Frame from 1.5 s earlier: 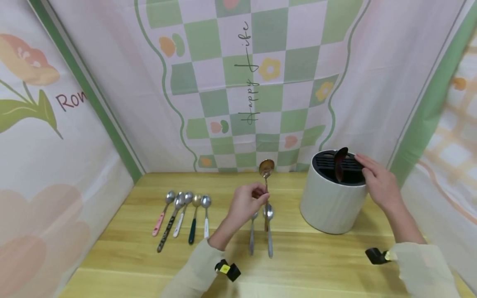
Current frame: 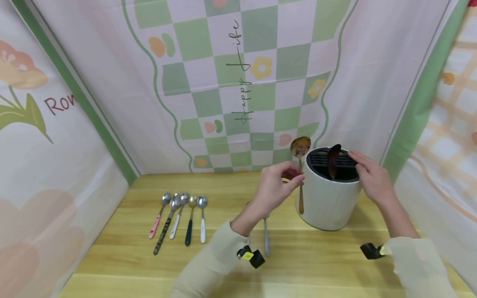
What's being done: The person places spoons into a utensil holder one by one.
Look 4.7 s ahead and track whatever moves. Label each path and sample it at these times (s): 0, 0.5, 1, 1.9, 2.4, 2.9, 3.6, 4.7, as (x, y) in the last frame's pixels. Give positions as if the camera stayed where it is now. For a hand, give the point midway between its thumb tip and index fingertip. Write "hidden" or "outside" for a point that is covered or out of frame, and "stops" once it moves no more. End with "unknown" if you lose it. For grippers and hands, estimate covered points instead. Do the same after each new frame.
gold long-handled spoon: (300, 171) (318, 165) (341, 153) (357, 138) (352, 141) (347, 142) (346, 153) (332, 170)
left hand: (313, 176) (331, 169) (352, 157) (370, 140) (366, 142) (361, 144) (359, 147) (337, 149)

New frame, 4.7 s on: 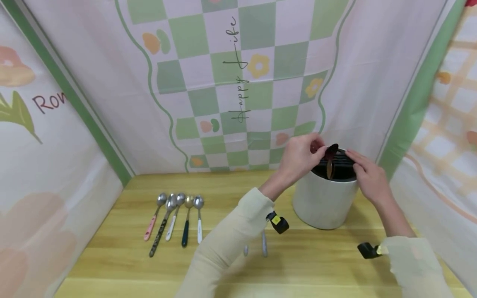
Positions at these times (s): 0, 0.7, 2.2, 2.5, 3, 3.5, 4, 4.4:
silver spoon: (246, 247) (246, 247) (246, 247) (246, 247) (246, 247) (240, 224) stops
left hand: (335, 148) (312, 162) (273, 195) (268, 203) (260, 212) (255, 224) stops

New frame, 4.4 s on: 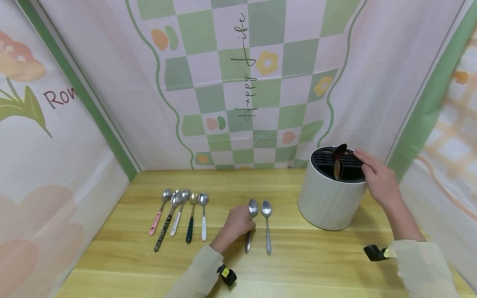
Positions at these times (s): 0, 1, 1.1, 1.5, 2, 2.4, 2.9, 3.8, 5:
silver spoon: (250, 224) (253, 227) (254, 227) (259, 224) (264, 222) (268, 221) (277, 217) (296, 209) (327, 194)
left hand: (261, 226) (264, 225) (265, 224) (269, 222) (274, 218) (276, 217) (283, 214) (299, 207) (326, 193)

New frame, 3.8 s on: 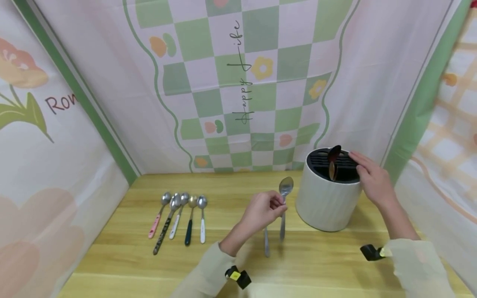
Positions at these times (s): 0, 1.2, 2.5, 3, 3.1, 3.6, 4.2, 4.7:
silver spoon: (284, 206) (311, 192) (349, 159) (347, 152) (347, 152) (350, 150) (353, 152) (356, 153)
left hand: (296, 207) (321, 193) (358, 158) (357, 148) (357, 146) (360, 148) (362, 152) (364, 152)

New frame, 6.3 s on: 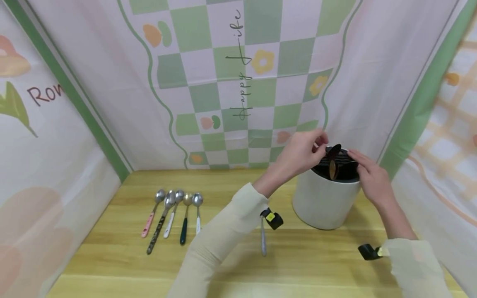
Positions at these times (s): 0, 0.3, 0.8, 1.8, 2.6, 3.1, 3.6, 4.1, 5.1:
silver spoon: (262, 229) (262, 229) (262, 229) (262, 229) (262, 231) (262, 229) (263, 231) (265, 234) (276, 231)
left hand: (336, 146) (319, 155) (302, 176) (277, 211) (272, 228) (271, 229) (272, 231) (275, 231) (288, 221)

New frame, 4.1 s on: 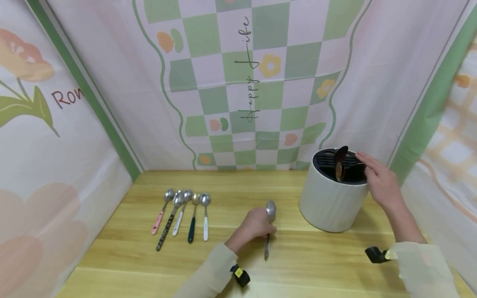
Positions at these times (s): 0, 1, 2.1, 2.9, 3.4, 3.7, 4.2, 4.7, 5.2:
silver spoon: (269, 228) (282, 219) (296, 197) (317, 181) (341, 175) (351, 165) (360, 153) (359, 148) (354, 148)
left hand: (281, 232) (294, 222) (308, 199) (328, 184) (349, 178) (359, 167) (369, 153) (370, 147) (363, 148)

